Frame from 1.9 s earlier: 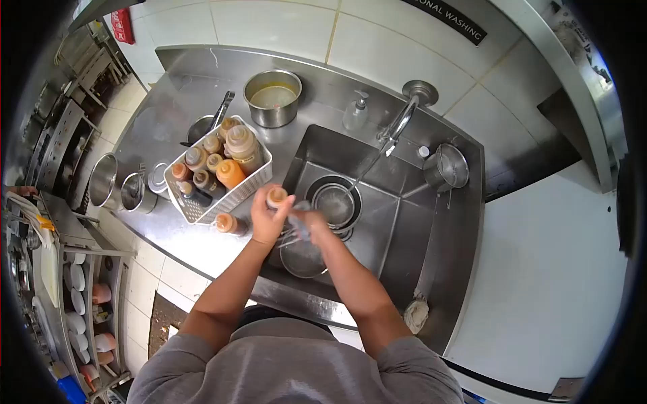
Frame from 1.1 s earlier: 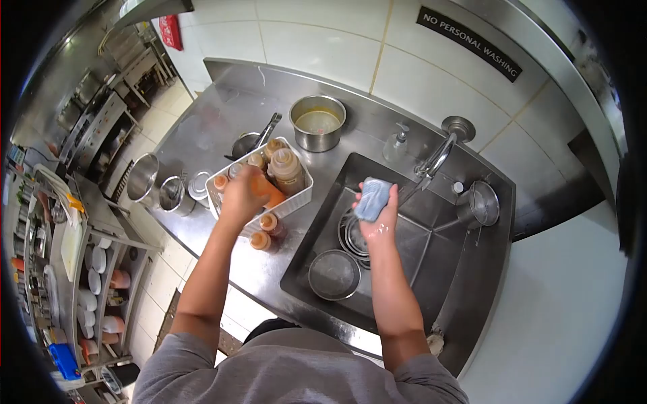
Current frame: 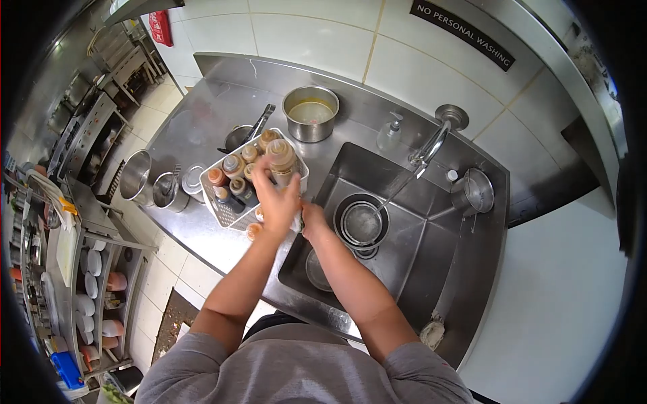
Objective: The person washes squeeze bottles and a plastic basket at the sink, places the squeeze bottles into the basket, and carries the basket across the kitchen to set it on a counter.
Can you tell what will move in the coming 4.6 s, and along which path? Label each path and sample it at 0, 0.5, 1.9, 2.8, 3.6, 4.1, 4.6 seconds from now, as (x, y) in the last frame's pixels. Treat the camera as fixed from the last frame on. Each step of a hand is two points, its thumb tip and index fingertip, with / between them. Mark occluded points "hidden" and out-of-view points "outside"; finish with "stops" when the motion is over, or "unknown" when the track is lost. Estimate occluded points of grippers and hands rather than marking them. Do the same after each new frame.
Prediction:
blue-gray sponge: (298, 220) (318, 144) (375, 184) (332, 220) (334, 194) (349, 174) (336, 194)
orange sauce squeeze bottle: (296, 201) (282, 208) stops
large tan sauce squeeze bottle: (281, 162) (301, 111) (322, 139) stops
small squeeze bottle with yellow cap: hidden hidden (251, 160) (337, 172) (308, 160) stops
dark sauce squeeze bottle with brownish cap: (242, 190) (242, 190) (242, 190) (242, 190) (235, 173) (325, 171) (321, 181)
left hand: (300, 177)/(279, 161) (323, 110)/(302, 88) (256, 175)/(250, 159) (350, 174)/(335, 160) (243, 184)/(230, 164) (338, 163)/(342, 161) (329, 184)/(323, 172)
right hand: (298, 197)/(291, 201) (301, 139)/(330, 111) (386, 167)/(375, 167) (341, 191)/(333, 194) (341, 176)/(338, 178) (348, 160)/(352, 150) (324, 195)/(315, 196)

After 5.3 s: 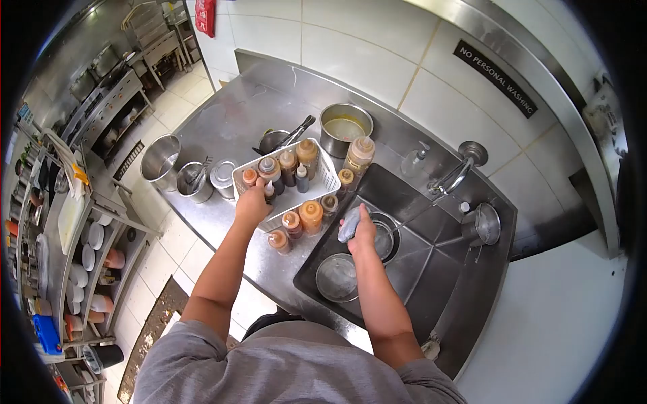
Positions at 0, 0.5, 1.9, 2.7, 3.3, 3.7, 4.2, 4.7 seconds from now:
blue-gray sponge: (350, 224) (340, 195) (367, 214) (352, 217) (343, 219) (354, 215) (341, 231) (332, 242)
small dark squeeze bottle with white nozzle: (268, 192) hidden (346, 182) stops
red-orange sauce squeeze bottle: (251, 179) (251, 179) (242, 171) (353, 229) (344, 200) stops
large dark sauce squeeze bottle: (271, 173) (271, 173) (271, 173) (271, 173) (272, 173) (262, 160) (361, 233) (335, 221)
left hand: (270, 208)/(263, 184) (331, 182)/(335, 170) (243, 165)/(225, 151) (363, 236)/(356, 220) (279, 179)/(265, 159) (259, 158)/(249, 142) (366, 247)/(357, 207) (310, 190)/(305, 166)
right hand: (364, 204)/(354, 210) (320, 195)/(346, 168) (373, 196)/(367, 198) (353, 222)/(345, 219) (352, 197)/(347, 197) (359, 205)/(368, 192) (369, 227)/(359, 225) (344, 223)/(336, 219)

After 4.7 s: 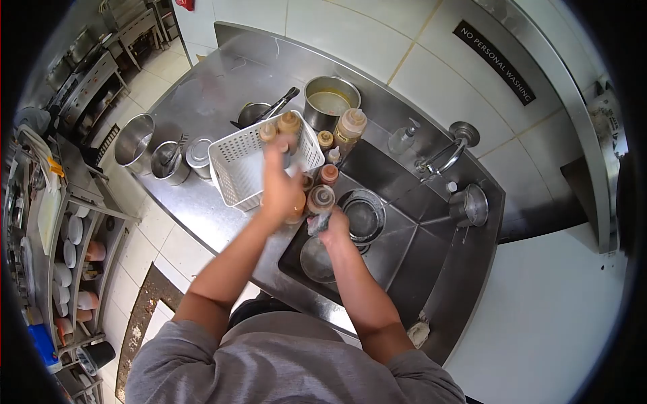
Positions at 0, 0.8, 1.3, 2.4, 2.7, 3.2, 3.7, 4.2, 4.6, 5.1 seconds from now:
blue-gray sponge: (318, 222) (299, 261) (287, 251) (208, 145) (206, 147) (276, 159) (418, 183) (415, 192) (434, 196) (398, 234)
red sauce squeeze bottle with orange cap: (252, 225) (239, 226) (254, 229) stops
large dark sauce squeeze bottle: (321, 200) (308, 189) stops
brown sauce squeeze bottle with tan cap: (268, 134) (268, 134) (268, 134) (224, 122) (182, 137) (178, 185) (194, 193) stops
large olive-brown sauce squeeze bottle: (289, 126) (289, 126) (289, 126) (289, 126) (289, 126) (289, 126) (289, 126) (279, 128) (352, 165) (397, 227)
left hand: (298, 168)/(292, 141) (222, 229)/(217, 209) (244, 241)/(241, 226) (193, 115)/(219, 109) (153, 132)/(161, 117) (171, 174)/(166, 169) (257, 137)/(253, 112) (281, 123)/(272, 104) (349, 116)/(360, 117) (413, 214)/(407, 200)
right hand: (331, 202)/(322, 198) (297, 242)/(293, 243) (279, 237)/(281, 231) (198, 117)/(217, 98) (189, 117)/(189, 128) (295, 138)/(275, 138) (423, 175)/(418, 172) (439, 187)/(418, 173) (434, 196)/(439, 174) (408, 211)/(392, 212)

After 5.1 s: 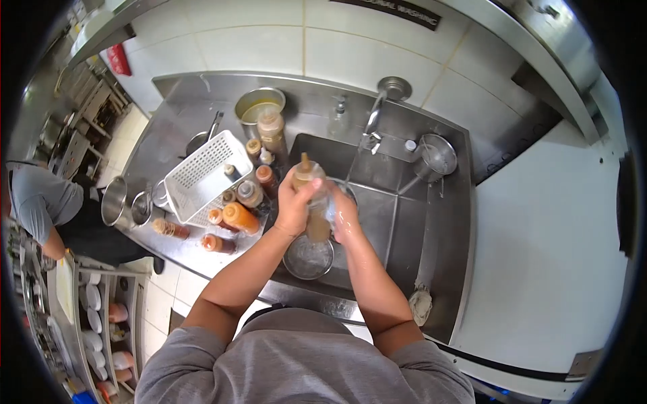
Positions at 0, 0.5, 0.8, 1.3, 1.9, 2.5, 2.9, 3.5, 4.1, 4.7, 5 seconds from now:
blue-gray sponge: (332, 206) (270, 253) (279, 227) (336, 206) (302, 185) (267, 226) (235, 177) (222, 197) (237, 166) (220, 174) (221, 174)
large olive-brown sauce squeeze bottle: (312, 199) (251, 238) (243, 240) (227, 242) stops
small dark squeeze bottle with gray nozzle: (233, 174) (233, 174) (233, 174) (233, 171) (280, 182) (260, 207) (254, 216) stops
left hand: (317, 180)/(315, 170) (260, 240)/(240, 224) (223, 228)/(217, 213) (238, 181)/(231, 168) (289, 191)/(278, 179) (219, 207)/(208, 189) (173, 197)/(165, 184) (175, 201)/(176, 190) (178, 203)/(179, 188) (178, 196)/(179, 186) (179, 196)/(180, 186)
right hand: (330, 181)/(320, 187) (265, 236)/(260, 238) (286, 212)/(276, 215) (343, 191)/(335, 196) (291, 176)/(284, 177) (266, 208)/(261, 210) (231, 157)/(240, 161) (223, 201)/(225, 197) (240, 168)/(251, 160) (229, 188)/(230, 156) (229, 181)/(230, 160)

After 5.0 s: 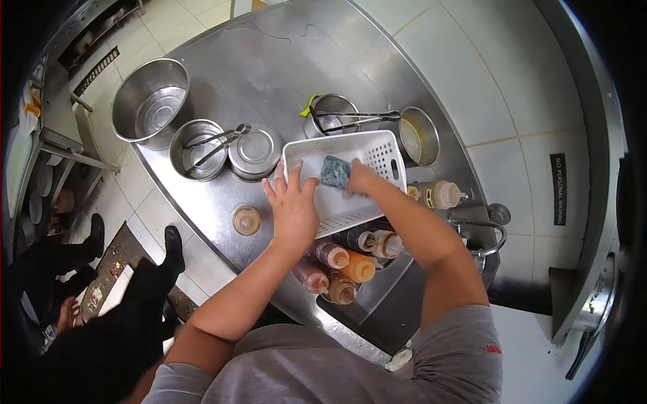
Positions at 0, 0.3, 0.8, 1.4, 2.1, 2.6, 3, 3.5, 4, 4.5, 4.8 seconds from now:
white perforated plastic basket: (345, 182) (346, 181) (346, 173) (350, 187) (462, 259) (460, 346) (423, 285) (439, 265) (424, 250) (446, 263) (437, 264)
blue-gray sponge: (336, 172) (359, 177) (365, 174) (375, 169) (436, 235) (463, 255) (440, 249) (458, 258) (472, 264) stops
left hand: (308, 199)/(315, 185) (304, 201)/(312, 179) (308, 197)/(312, 177) (304, 201)/(299, 167) (432, 281)/(420, 271) (472, 348)/(465, 340) (444, 271)/(435, 265) (458, 250)/(449, 237) (431, 235)/(426, 224) (454, 232)/(441, 228) (461, 258)/(455, 240)
right hand: (346, 193)/(356, 165) (349, 165)/(354, 167) (329, 174)/(334, 168) (393, 189)/(396, 181) (465, 250)/(455, 242) (489, 275)/(485, 265) (471, 274)/(468, 259) (505, 270)/(511, 274) (455, 236)/(446, 236) (480, 268)/(470, 257) (457, 254)/(449, 248)

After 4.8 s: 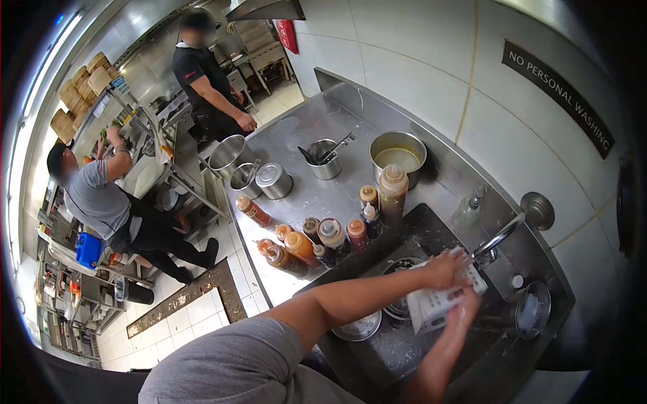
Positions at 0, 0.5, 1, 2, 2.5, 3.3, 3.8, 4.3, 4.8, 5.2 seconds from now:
white perforated plastic basket: (443, 293) (428, 287) (434, 291) (413, 297) (415, 309) (416, 312) (417, 306) (442, 300) (439, 293) (438, 293)
left hand: (470, 278)/(467, 258) (397, 262)/(394, 250) (449, 257)/(447, 265) (393, 283)/(388, 268) (391, 297)/(393, 289) (395, 296)/(394, 284) (409, 285)/(403, 274) (457, 269)/(453, 250) (465, 261)/(467, 245) (425, 264)/(425, 260)
right hand: (471, 277)/(464, 273) (451, 256)/(447, 252) (451, 257)/(439, 259) (406, 297)/(404, 287) (430, 285)/(439, 272) (425, 296)/(435, 290) (406, 286)/(411, 281) (457, 289)/(458, 285) (472, 295)/(474, 288) (410, 283)/(410, 271)

